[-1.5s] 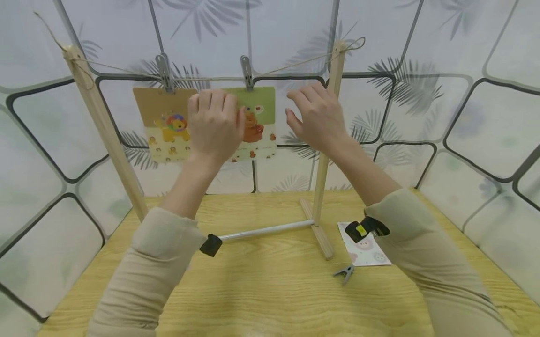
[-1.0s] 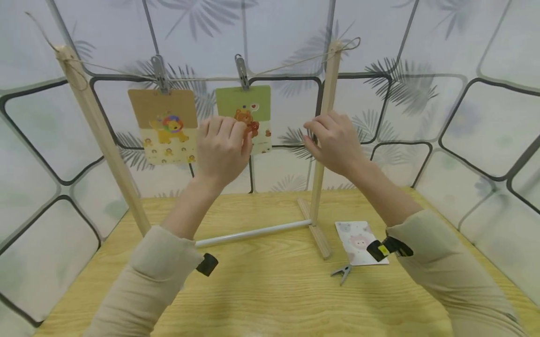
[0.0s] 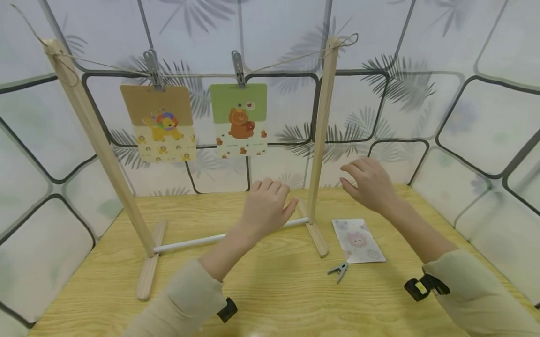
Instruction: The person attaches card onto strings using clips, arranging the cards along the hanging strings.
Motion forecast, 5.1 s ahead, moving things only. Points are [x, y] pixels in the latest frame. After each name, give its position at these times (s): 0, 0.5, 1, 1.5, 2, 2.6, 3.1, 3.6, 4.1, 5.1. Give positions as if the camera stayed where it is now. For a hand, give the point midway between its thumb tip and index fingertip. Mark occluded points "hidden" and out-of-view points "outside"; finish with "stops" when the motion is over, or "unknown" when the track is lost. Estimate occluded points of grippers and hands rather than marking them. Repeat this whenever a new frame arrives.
white card with pink pig: [358, 241] [358, 241] [358, 241] [358, 241] [358, 241] [358, 241] [359, 241] [359, 239] [358, 237] [356, 217]
gray clip: [340, 271] [340, 271] [340, 271] [340, 271] [343, 270] [342, 268] [341, 269] [337, 262] [332, 257] [322, 247]
left hand: [290, 198] [308, 226] [316, 240] [326, 255] [335, 260] [337, 271] [332, 274] [328, 264] [323, 260] [316, 245]
right hand: [341, 174] [351, 192] [358, 206] [357, 216] [357, 222] [351, 225] [354, 225] [354, 224] [362, 217] [369, 196]

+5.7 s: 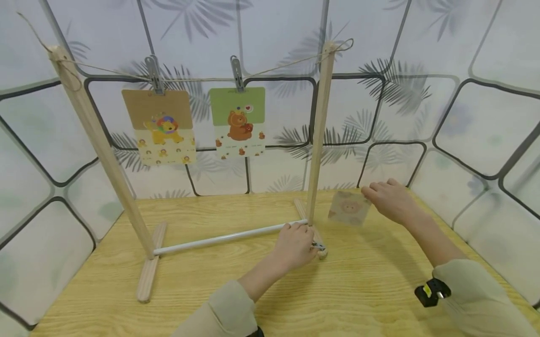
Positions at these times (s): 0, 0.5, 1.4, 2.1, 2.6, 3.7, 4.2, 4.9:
white card with pink pig: [349, 208] [352, 208] [332, 207] [323, 203] [316, 196] [303, 175] [301, 165] [295, 143]
gray clip: [318, 245] [314, 242] [290, 212] [282, 196] [281, 165] [276, 123] [272, 114] [273, 98]
left hand: [311, 246] [308, 243] [287, 213] [277, 196] [275, 165] [273, 121] [274, 112] [275, 95]
right hand: [368, 196] [367, 192] [351, 188] [342, 183] [336, 175] [328, 151] [326, 141] [322, 120]

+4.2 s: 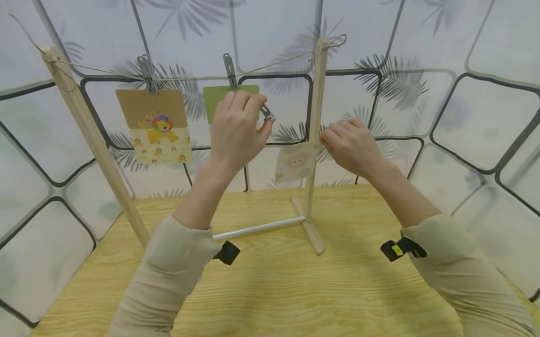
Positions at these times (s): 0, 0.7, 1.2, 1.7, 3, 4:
white card with pink pig: [296, 162] [290, 141] [287, 127] [287, 116] [283, 111] [288, 105]
gray clip: [266, 111] [267, 95] [268, 89] [271, 80] [265, 72] [280, 65]
left hand: [268, 109] [268, 93] [269, 89] [268, 80] [260, 72] [279, 67]
right hand: [321, 138] [317, 117] [313, 102] [312, 94] [312, 86] [314, 77]

